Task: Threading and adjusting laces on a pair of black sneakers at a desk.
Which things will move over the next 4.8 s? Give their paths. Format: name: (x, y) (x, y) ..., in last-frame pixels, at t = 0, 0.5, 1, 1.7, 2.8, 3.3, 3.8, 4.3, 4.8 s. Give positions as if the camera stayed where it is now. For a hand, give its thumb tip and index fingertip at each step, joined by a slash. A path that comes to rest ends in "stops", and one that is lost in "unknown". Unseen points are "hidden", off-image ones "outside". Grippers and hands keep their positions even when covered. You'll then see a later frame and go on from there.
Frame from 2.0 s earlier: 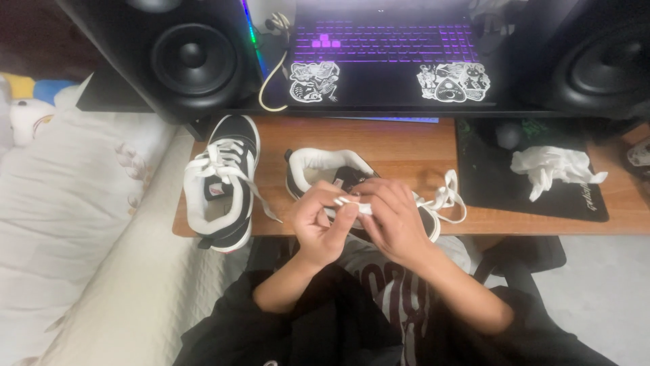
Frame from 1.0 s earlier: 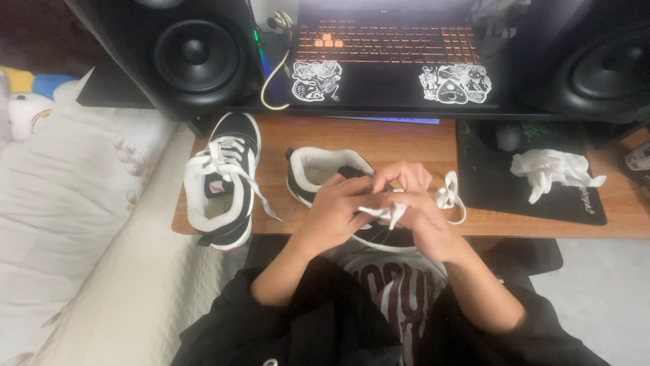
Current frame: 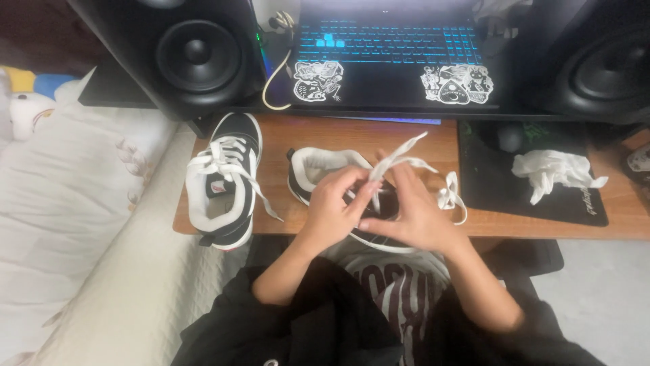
white shoelace: (384, 169) (368, 166) (358, 162) (312, 149) (357, 164) (354, 168) (328, 152) (316, 152) (356, 158)
left hand: (381, 186)/(374, 183) (370, 166)/(375, 164) (362, 162)/(365, 160) (298, 137)/(302, 127) (376, 196)/(369, 194) (374, 182)/(368, 191) (317, 143)/(324, 140) (301, 136)/(308, 126) (364, 185)/(369, 184)
right hand: (359, 234)/(378, 153) (352, 236)/(375, 170) (355, 236)/(380, 172) (355, 235)/(379, 173) (361, 170)/(363, 176) (350, 216)/(373, 148) (356, 228)/(381, 179) (342, 193)/(349, 172) (370, 167)/(373, 169)

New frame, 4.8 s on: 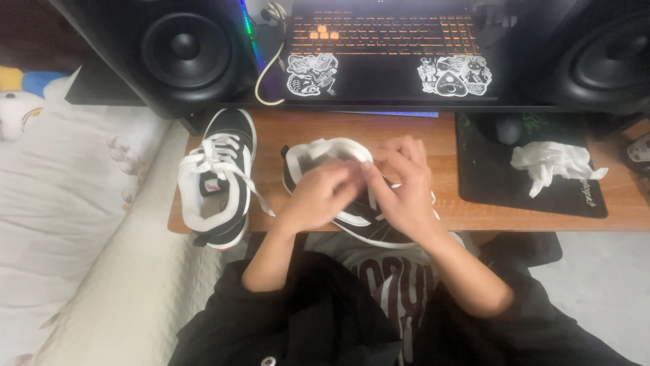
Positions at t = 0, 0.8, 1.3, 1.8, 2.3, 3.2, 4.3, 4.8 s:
white shoelace: (351, 155) (350, 159) (316, 133) (336, 146) (338, 156) (339, 156) (309, 148) (313, 148)
left hand: (361, 181)/(366, 181) (364, 164)/(365, 178) (306, 124)/(314, 121) (346, 150)/(355, 145) (363, 165)/(363, 181) (358, 163)/(353, 165) (297, 136)/(313, 135) (301, 137)/(318, 132)
right hand: (366, 164)/(368, 165) (350, 224)/(375, 162) (354, 223)/(376, 170) (360, 188)/(364, 188) (399, 188)/(393, 167) (409, 235)/(426, 236) (364, 232)/(374, 179) (370, 212)/(374, 178)

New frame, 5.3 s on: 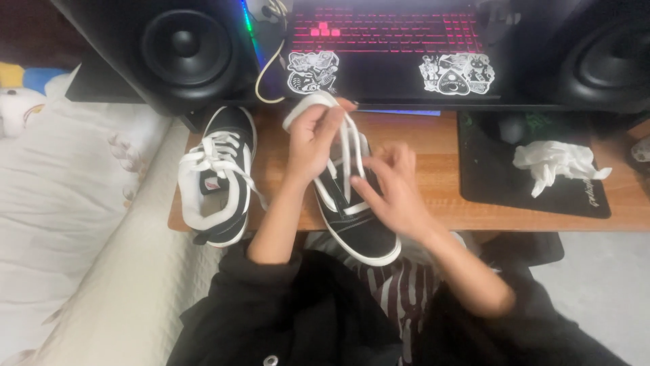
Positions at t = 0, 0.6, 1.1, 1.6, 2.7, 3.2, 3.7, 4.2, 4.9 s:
black sneaker with white trim: (347, 198) (356, 187) stops
white shoelace: (343, 124) (425, 170) (364, 208) (369, 222) (397, 214) (397, 227) (414, 232) (406, 212) (400, 209)
left hand: (341, 108)/(351, 107) (299, 170)/(308, 171) (207, 184)/(234, 169) (397, 270)/(392, 266) (316, 249)/(305, 240) (300, 304)/(299, 287) (354, 179)/(371, 177) (368, 183)/(376, 181) (366, 180)/(374, 177)
right hand: (351, 182)/(357, 167) (637, 71)/(612, 75) (490, 154)/(497, 159) (365, 216)/(347, 211) (500, 154)/(483, 134) (479, 162)/(471, 154) (467, 176)/(466, 173) (396, 179)/(409, 168) (386, 182)/(401, 166)

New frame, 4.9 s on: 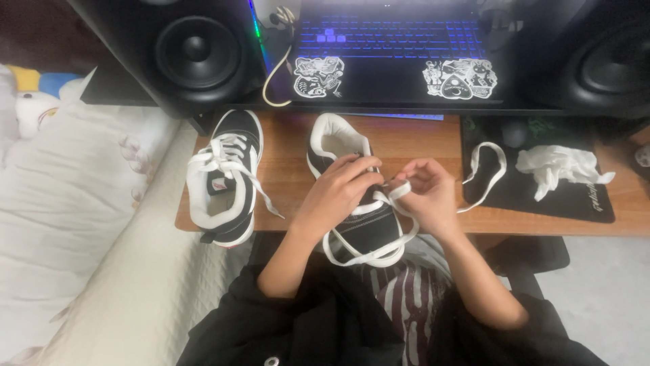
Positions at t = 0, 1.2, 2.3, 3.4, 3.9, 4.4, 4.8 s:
white shoelace: (404, 211) (395, 200) (416, 207) (424, 212) (432, 215) (419, 193) (419, 192)
left hand: (371, 181)/(379, 179) (375, 185)/(372, 177) (369, 185)/(367, 186) (365, 187)/(358, 190) (354, 182)/(349, 191) (318, 158)/(319, 172) (361, 187)/(356, 177)
right hand: (390, 185)/(405, 168) (382, 183)/(402, 180) (427, 156)/(410, 156) (461, 159)/(455, 151) (451, 165)/(454, 158) (476, 158)/(483, 160) (464, 173)/(472, 163)

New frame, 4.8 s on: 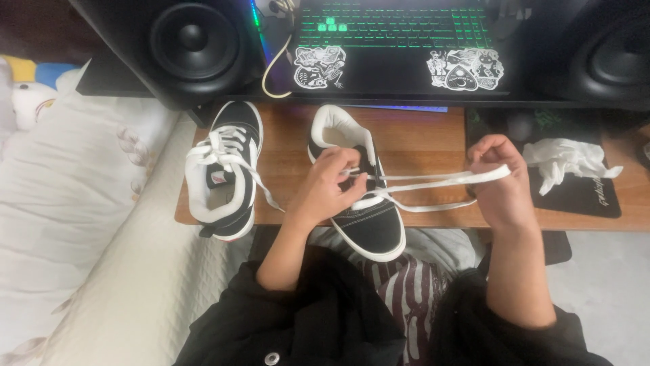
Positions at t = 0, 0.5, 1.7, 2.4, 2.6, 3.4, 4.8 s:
white shoelace: (422, 185) (425, 182) (422, 180) (410, 180) (409, 180) (408, 181) (392, 180)
left hand: (364, 179)/(359, 170) (370, 180)/(366, 180) (372, 178)/(372, 174) (354, 169)/(349, 184) (363, 173)/(357, 165) (368, 179)/(366, 182) (372, 178)/(368, 178)
right hand: (469, 165)/(478, 156) (487, 148)/(486, 151) (476, 147)/(475, 161) (448, 150)/(450, 162) (448, 153)/(453, 164) (443, 153)/(446, 166) (406, 165)/(399, 167)

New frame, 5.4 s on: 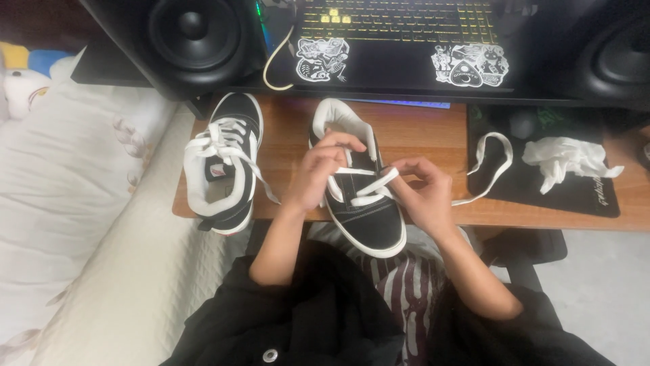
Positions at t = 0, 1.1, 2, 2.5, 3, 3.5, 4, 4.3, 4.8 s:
black sneaker with white trim: (357, 178) (358, 178) (357, 181) (360, 181) (375, 179) (374, 177) (370, 172) stops
white shoelace: (378, 184) (370, 183) (397, 201) (402, 205) (433, 204) (433, 204) (399, 204) (401, 215) (349, 172)
left hand: (342, 160)/(341, 178) (318, 146)/(315, 163) (350, 179)/(357, 173) (359, 200)/(353, 194) (378, 196)/(371, 192) (375, 194)/(370, 191) (384, 201)/(388, 185) (393, 212)/(383, 218) (160, 148)/(190, 147)
right hand: (388, 173)/(393, 165) (389, 181)/(385, 169) (492, 169)/(472, 155) (521, 136)/(509, 133) (511, 123)/(520, 113) (457, 167)/(463, 157) (388, 210)/(389, 205) (389, 224)/(395, 222) (534, 189)/(502, 213)

